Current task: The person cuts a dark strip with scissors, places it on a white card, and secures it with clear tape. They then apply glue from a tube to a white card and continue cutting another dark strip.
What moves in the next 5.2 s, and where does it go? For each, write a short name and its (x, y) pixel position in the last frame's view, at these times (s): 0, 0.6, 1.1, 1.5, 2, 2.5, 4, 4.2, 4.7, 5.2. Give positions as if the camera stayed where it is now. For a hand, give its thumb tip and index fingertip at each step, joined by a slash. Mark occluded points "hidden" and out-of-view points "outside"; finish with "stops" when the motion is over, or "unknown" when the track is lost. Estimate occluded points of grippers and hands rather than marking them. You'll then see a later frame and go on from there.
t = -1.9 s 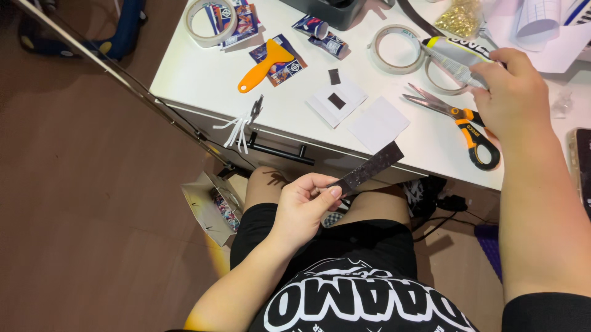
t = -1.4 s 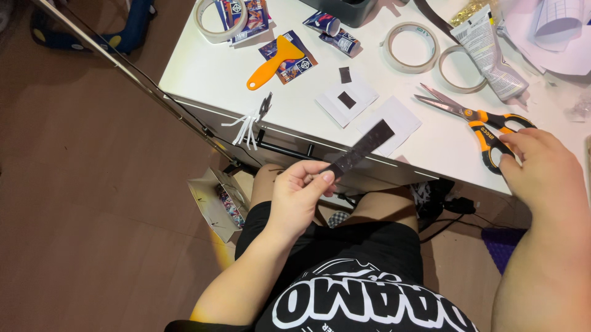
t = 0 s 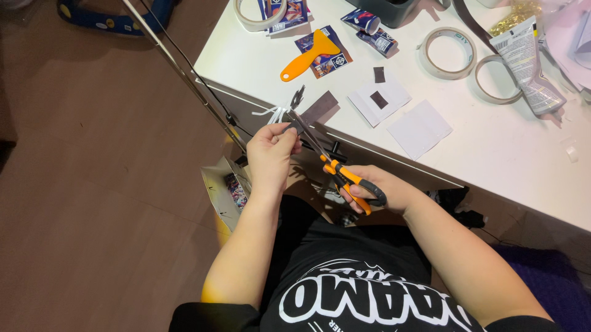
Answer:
orange and black scissors: (332, 166) (326, 159) (320, 159) (352, 185) (379, 215) (385, 220) (383, 223) (384, 225) (386, 230) (394, 212)
long dark strip: (314, 113) (307, 105) (295, 94) stops
small dark rectangular piece: hidden hidden (280, 119) (284, 129) (326, 145) (335, 153) (336, 164) (339, 172) (346, 174) (357, 155)
left hand: (293, 132)/(291, 127) (287, 124)/(286, 119) (277, 121)/(277, 115) (286, 128)/(285, 119) (325, 148)/(331, 132) (331, 154)/(336, 142) (335, 167)/(340, 159) (339, 175)/(344, 169) (344, 177)/(350, 174) (356, 154)/(356, 150)
right hand: (346, 186)/(335, 186) (332, 181)/(329, 183) (329, 185)/(314, 166) (361, 230)/(343, 203) (404, 251)/(374, 234) (425, 252)/(376, 235) (426, 253)/(368, 235) (428, 255)/(369, 237) (417, 269)/(373, 245) (416, 260)/(376, 216)

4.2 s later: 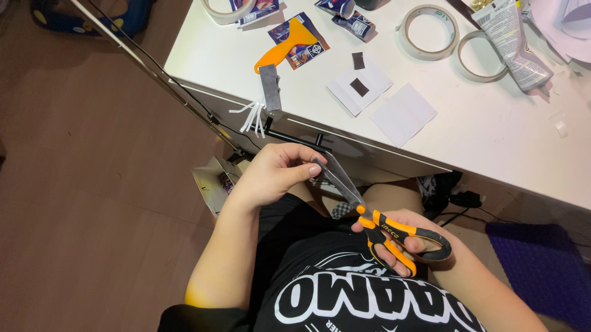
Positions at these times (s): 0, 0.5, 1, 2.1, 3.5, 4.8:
orange and black scissors: (368, 216) (370, 221) (376, 202) (358, 195) (323, 159) (352, 175)
small dark rectangular piece: (319, 165) (324, 167) (334, 147) (336, 151) (298, 112) (328, 130)
left hand: (318, 169)/(323, 162) (322, 171)/(329, 167) (332, 146)/(333, 142) (336, 149)/(330, 144) (295, 110)/(293, 113) (325, 134)/(324, 131)
right hand: (411, 244)/(354, 229) (401, 259)/(359, 236) (399, 251)/(360, 207) (358, 235)/(350, 192) (319, 185)/(317, 159) (353, 216)/(341, 175)

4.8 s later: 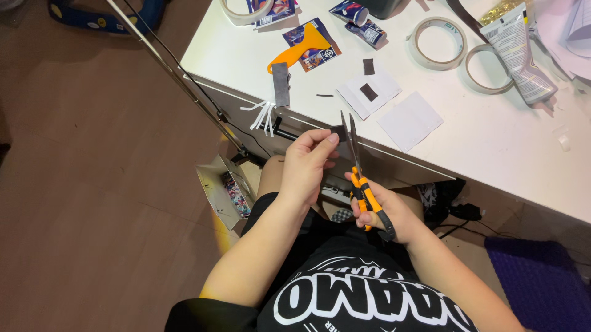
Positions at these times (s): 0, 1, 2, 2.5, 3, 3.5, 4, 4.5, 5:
orange and black scissors: (358, 179) (350, 182) (334, 167) (331, 159) (328, 157) (335, 152) (351, 147) (391, 153) (476, 145)
small dark rectangular piece: (338, 134) (332, 136) (318, 119) (314, 114) (311, 112) (319, 134) (332, 129) (345, 124) (334, 113)
thin dark sliver: (324, 95) (324, 95) (324, 95) (324, 95) (324, 95) (324, 95) (324, 95) (316, 92) (301, 81)
left hand: (335, 137)/(333, 134) (331, 139)/(329, 138) (317, 122)/(317, 121) (314, 117)/(314, 118) (312, 115)/(312, 117) (318, 138)/(314, 138) (331, 139)/(326, 135) (340, 126)/(336, 118) (327, 118)/(320, 103)
right hand: (358, 219)/(348, 179) (356, 226)/(349, 210) (331, 196)/(333, 191) (329, 187)/(324, 165) (325, 186)/(320, 163) (359, 170)/(335, 162) (389, 158)/(346, 164) (431, 184)/(367, 160) (460, 182)/(463, 144)

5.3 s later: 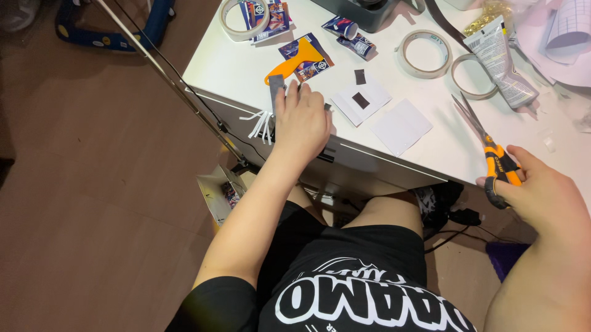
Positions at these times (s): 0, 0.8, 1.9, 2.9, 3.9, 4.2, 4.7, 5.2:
orange and black scissors: (490, 148) (501, 136) (498, 132) stops
small dark rectangular piece: (328, 108) (344, 140) (387, 175) (366, 164) (341, 159) (351, 160) (357, 164) (362, 167)
small dark rectangular piece: hidden hidden (389, 170) (420, 118) (433, 100) stops
thin roll of tape: (475, 77) (475, 77) (475, 77) (475, 77) (470, 74) (469, 73) (475, 70) (490, 56)
left hand: (325, 114)/(315, 106) (341, 143)/(340, 141) (389, 186)/(388, 172) (358, 166)/(363, 161) (334, 162)/(338, 165) (343, 163)/(346, 164) (348, 167)/(350, 169) (354, 168)/(357, 171)
right hand: (483, 183)/(507, 149) (516, 172)/(518, 138) (391, 183)/(386, 179) (433, 120)/(430, 120) (450, 68)/(446, 70) (490, 93)/(469, 93) (486, 86)/(480, 92) (498, 76)/(500, 67)

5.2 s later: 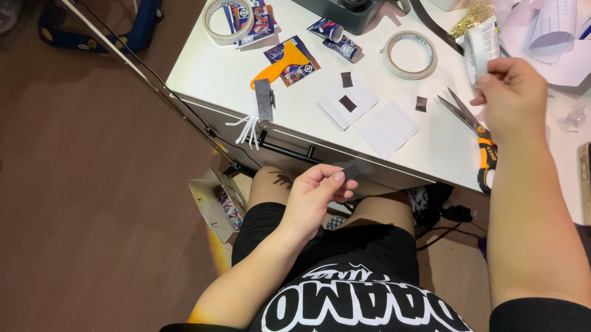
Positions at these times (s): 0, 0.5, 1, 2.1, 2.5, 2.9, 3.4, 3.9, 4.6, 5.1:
small dark rectangular piece: (350, 172) (375, 182) (361, 180) (365, 183) (365, 181) (369, 184) (369, 188) (358, 183) (344, 176) (352, 181)
thin roll of tape: (476, 57) (419, 138) (426, 155) (424, 168) (429, 184) (438, 191) (421, 172) (413, 206) (448, 132) (495, 110)
left hand: (342, 174)/(345, 176) (363, 183)/(370, 176) (353, 180)/(359, 180) (357, 188)/(362, 172) (362, 190)/(360, 171) (368, 191)/(367, 176) (366, 187)/(368, 181) (363, 192)/(367, 194) (342, 175)/(345, 173) (348, 184)/(349, 180)
right hand: (484, 77)/(486, 68) (438, 151)/(431, 152) (389, 173)/(389, 163) (371, 183)/(382, 176) (372, 183)/(384, 180) (377, 178)/(388, 177) (369, 189)/(381, 175) (362, 193)/(371, 199) (426, 157)/(436, 152) (459, 133)/(474, 138)

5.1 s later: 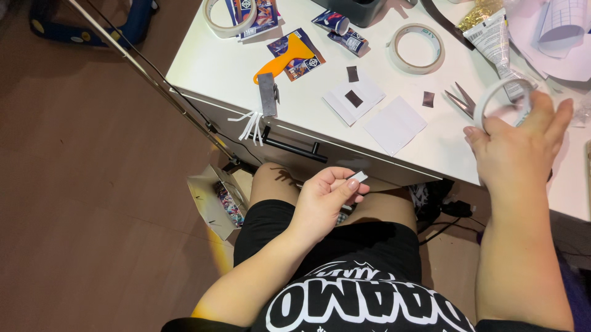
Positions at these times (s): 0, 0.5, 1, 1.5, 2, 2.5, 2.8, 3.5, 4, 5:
small dark rectangular piece: (358, 178) (375, 185) (378, 195) (371, 182) (369, 186) (372, 187) (376, 188) (304, 157) (310, 154) (408, 122)
thin roll of tape: (505, 106) (479, 108) stops
left hand: (354, 181)/(355, 177) (373, 186)/(375, 189) (370, 194)/(374, 193) (364, 188)/(366, 190) (368, 197)/(370, 196) (369, 196)/(371, 197) (366, 192)/(369, 194) (296, 167)/(301, 166) (302, 164)/(307, 164) (381, 168)/(384, 146)
right hand: (466, 129)/(482, 134) (371, 184)/(369, 185) (385, 177)/(385, 202) (375, 187)/(374, 186) (378, 195)/(372, 195) (381, 195)/(375, 195) (394, 185)/(394, 188) (305, 106)/(311, 108) (317, 114)/(316, 113) (419, 120)/(412, 118)

